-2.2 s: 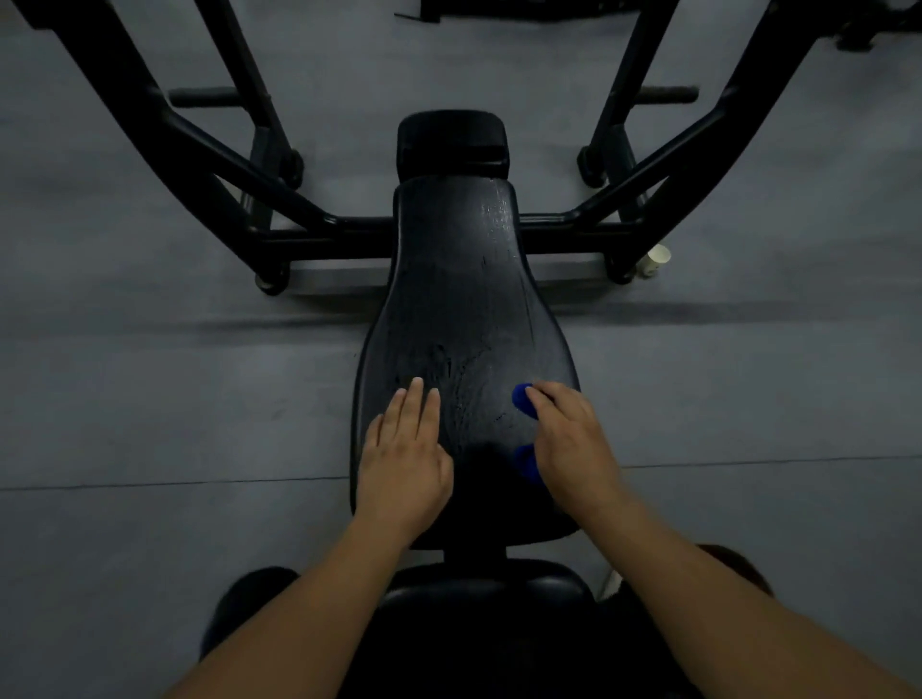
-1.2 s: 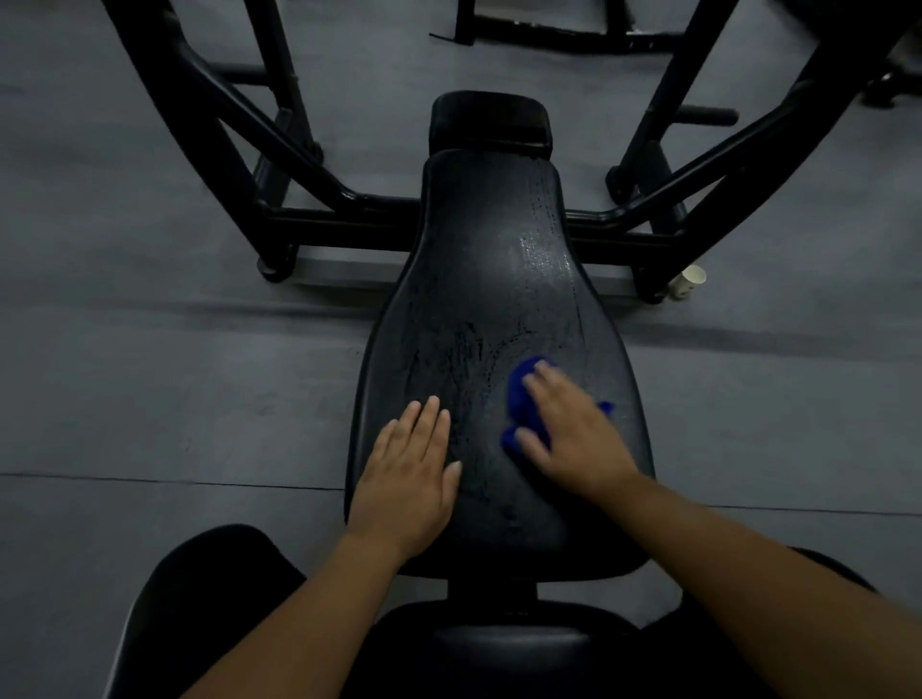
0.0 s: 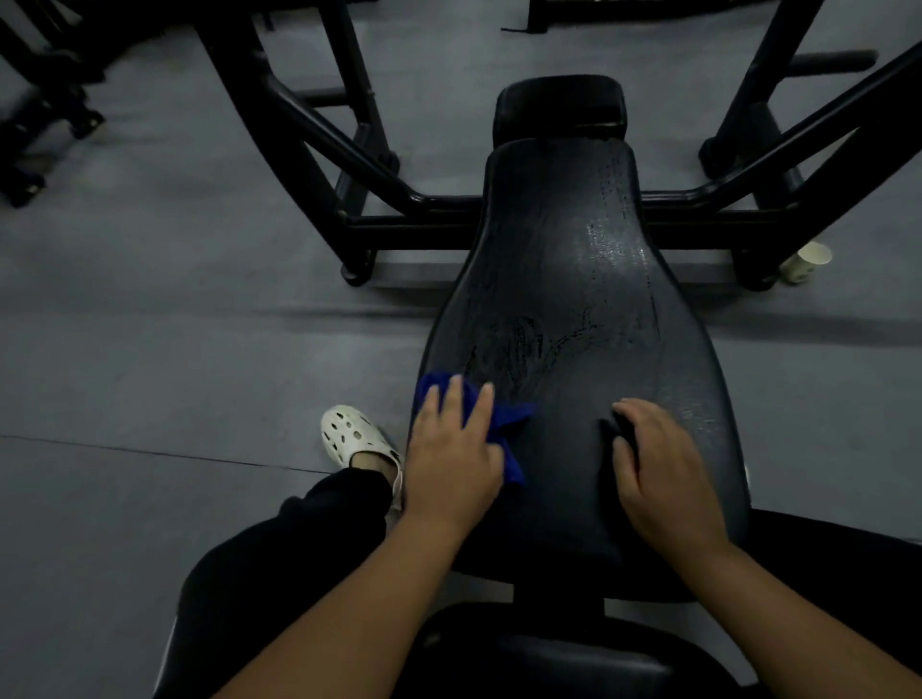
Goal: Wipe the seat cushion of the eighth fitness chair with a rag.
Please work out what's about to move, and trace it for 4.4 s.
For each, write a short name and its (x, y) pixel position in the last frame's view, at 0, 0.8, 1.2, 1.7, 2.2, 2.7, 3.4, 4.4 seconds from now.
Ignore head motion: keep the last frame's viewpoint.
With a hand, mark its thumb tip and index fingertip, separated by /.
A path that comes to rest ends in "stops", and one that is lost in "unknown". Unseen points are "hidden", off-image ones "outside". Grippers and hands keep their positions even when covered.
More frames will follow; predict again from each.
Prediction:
blue rag: (473, 414) (530, 342) (605, 355) (632, 323) (586, 326) (607, 332) (594, 316) (614, 267)
left hand: (486, 443)/(476, 400) (566, 380)/(553, 343) (597, 389)/(597, 317) (529, 355)/(527, 320) (521, 358)/(517, 323) (532, 349)/(519, 329) (541, 338)/(526, 315) (537, 341)/(528, 305)
right hand: (619, 442)/(616, 410) (625, 433)/(622, 406) (614, 391)/(612, 360) (603, 328)/(614, 301) (556, 344)/(565, 315) (590, 343)/(593, 312) (575, 335)/(579, 289) (588, 278)/(593, 260)

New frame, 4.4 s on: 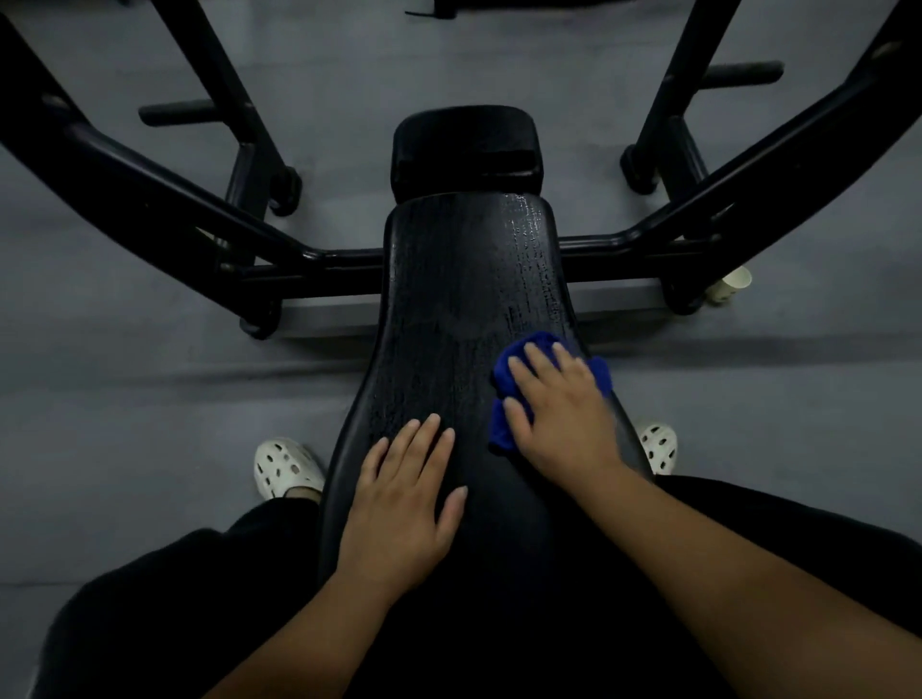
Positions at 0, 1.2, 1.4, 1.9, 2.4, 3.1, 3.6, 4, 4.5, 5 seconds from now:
blue rag: (539, 380) (438, 361) (427, 370) (451, 372) (458, 387) (466, 429) (468, 487) (523, 455) (525, 401) (474, 419)
left hand: (456, 488)/(444, 433) (463, 398)/(442, 356) (425, 400)/(415, 359) (465, 410)/(456, 366) (452, 427)/(456, 386) (467, 487)/(476, 430) (422, 475)/(422, 423) (439, 449)/(429, 397) (451, 432)/(437, 384) (436, 419)/(428, 373)
right hand: (509, 402)/(515, 365) (519, 422)/(518, 398) (519, 425)/(515, 396) (516, 429)/(513, 392) (519, 429)/(512, 412) (518, 431)/(517, 427) (509, 500)/(496, 461) (532, 496)/(539, 469) (513, 426)/(521, 384) (478, 445)/(462, 417)

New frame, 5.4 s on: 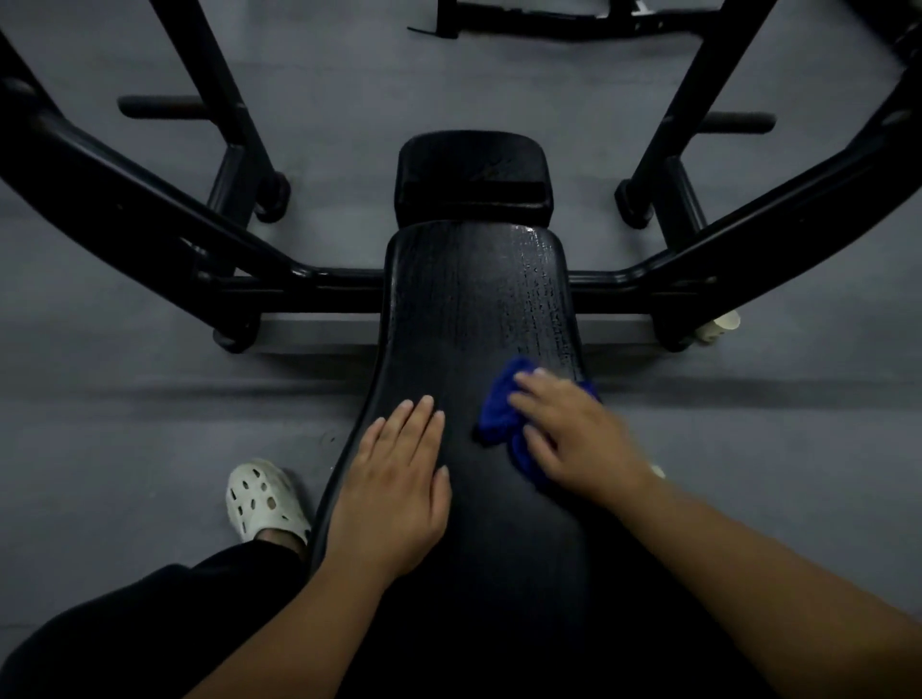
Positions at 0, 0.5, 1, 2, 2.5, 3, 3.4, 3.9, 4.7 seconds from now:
blue rag: (519, 414) (519, 369) (513, 375) (454, 371) (459, 310) (443, 293) (432, 293) (458, 336) (495, 276)
left hand: (440, 469)/(433, 416) (473, 398)/(457, 351) (467, 402)/(455, 355) (507, 405)/(491, 362) (510, 346)/(509, 302) (474, 306)/(456, 273) (462, 295)/(442, 266) (437, 289)/(439, 253) (456, 292)/(449, 256)
right hand: (529, 429)/(515, 400) (510, 396)/(506, 367) (524, 392)/(507, 368) (529, 365)/(517, 337) (523, 385)/(518, 351) (520, 382)/(515, 346) (522, 384)/(517, 350) (471, 320)/(473, 272) (488, 278)/(499, 251)

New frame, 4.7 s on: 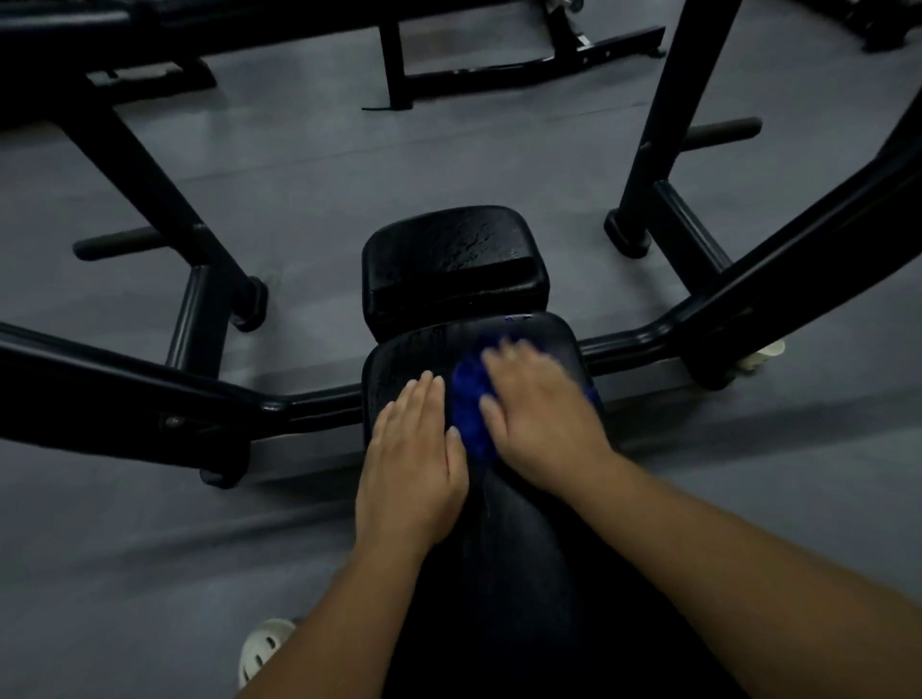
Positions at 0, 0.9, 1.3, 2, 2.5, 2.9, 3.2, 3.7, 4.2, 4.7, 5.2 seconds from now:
blue rag: (497, 392) (491, 428) (457, 426) (414, 386) (434, 357) (423, 348) (490, 371) (498, 328) (492, 351) (514, 388) (517, 364)
left hand: (452, 431)/(436, 378) (543, 473)/(530, 404) (465, 459)/(468, 403) (457, 404)/(436, 361) (455, 383)/(461, 356) (461, 349)/(445, 326) (479, 385)/(478, 310) (440, 354)/(430, 321) (441, 366)/(433, 334) (426, 375)/(417, 322) (440, 374)/(421, 321)
right hand: (489, 401)/(495, 356) (562, 438)/(531, 400) (552, 450)/(515, 413) (503, 462)/(493, 421) (501, 458)/(490, 419) (515, 403)/(516, 368) (543, 362)/(538, 337) (472, 345)/(483, 323) (473, 377)/(473, 340) (495, 334)/(474, 298) (475, 410)/(475, 365)

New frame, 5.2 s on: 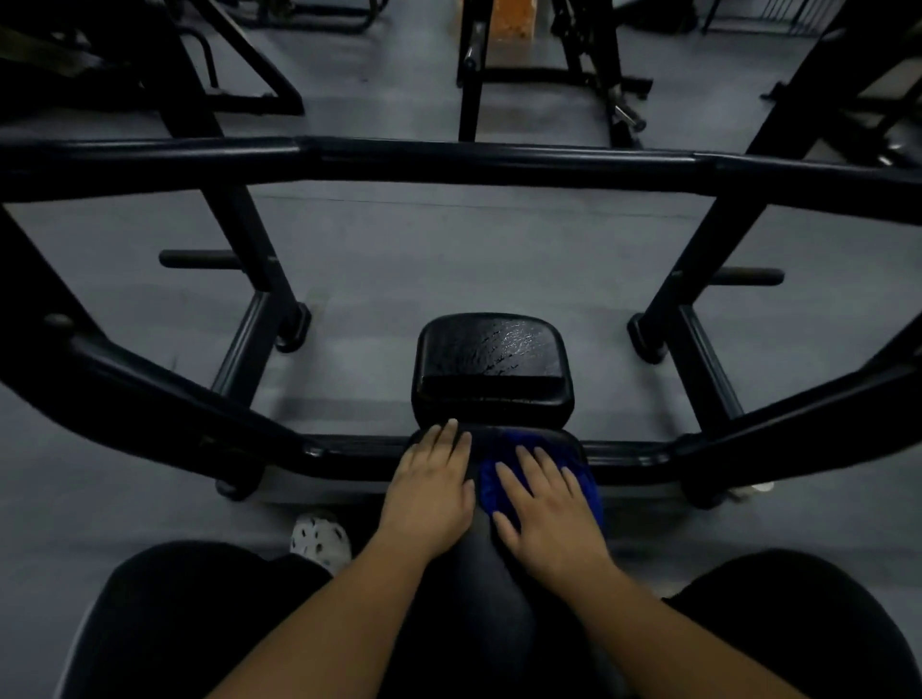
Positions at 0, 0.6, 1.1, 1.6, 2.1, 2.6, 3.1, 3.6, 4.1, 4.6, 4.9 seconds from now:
blue rag: (537, 480) (534, 356) (507, 366) (513, 342) (490, 351) (480, 346) (485, 357) (480, 366) (495, 390) (514, 428) (529, 453)
left hand: (472, 474)/(464, 422) (474, 385)/(461, 360) (472, 385)/(459, 354) (462, 388)/(455, 349) (517, 376)/(511, 353) (502, 368)/(496, 345) (479, 374)/(488, 360) (485, 385)/(498, 352) (466, 418)/(470, 385) (510, 486)/(506, 441) (497, 509)/(503, 453)
right hand: (496, 515)/(500, 468) (490, 370)/(502, 349) (508, 371)/(506, 338) (508, 338)/(517, 310) (539, 348)/(530, 340) (522, 356)/(521, 341) (528, 362)/(524, 363) (521, 345)/(524, 354) (496, 404)/(495, 390) (519, 471)/(513, 447) (499, 504)/(500, 452)

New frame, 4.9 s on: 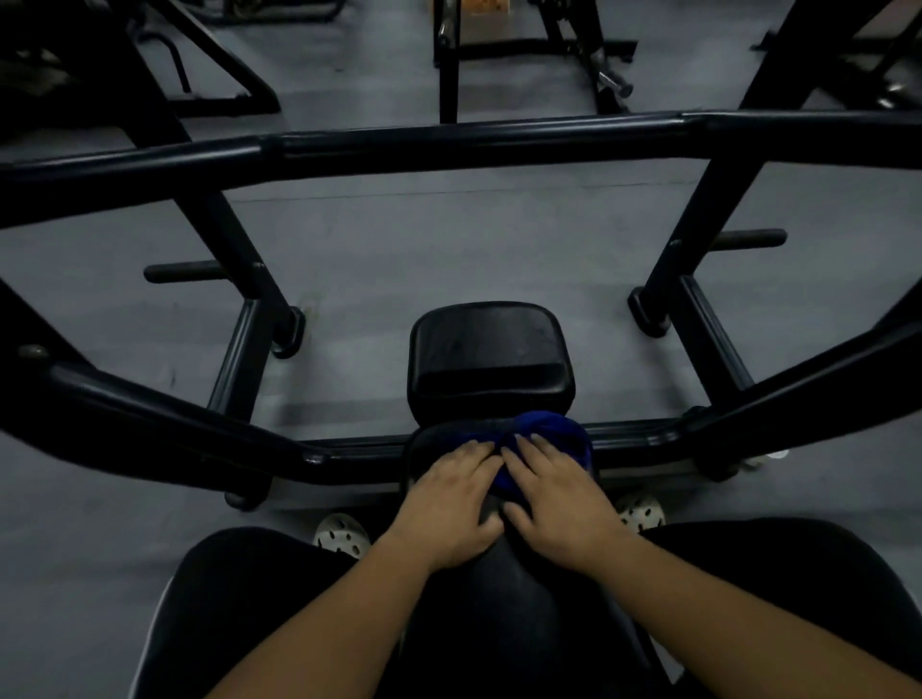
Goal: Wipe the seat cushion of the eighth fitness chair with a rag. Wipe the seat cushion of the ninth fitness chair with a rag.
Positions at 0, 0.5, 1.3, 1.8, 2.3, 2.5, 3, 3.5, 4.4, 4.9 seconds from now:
blue rag: (530, 447) (523, 446) (506, 426) (541, 575) (541, 600) (543, 672) outside hidden hidden hidden
left hand: (501, 508)/(504, 448) (493, 477)/(481, 425) (487, 468)/(486, 420) (499, 637)/(485, 571) (505, 659)/(489, 585) outside/(474, 642) outside unknown
right hand: (503, 503)/(501, 447) (513, 474)/(517, 424) (510, 455)/(511, 417) (535, 619)/(525, 560) (538, 645)/(519, 585) outside/(517, 656) outside unknown

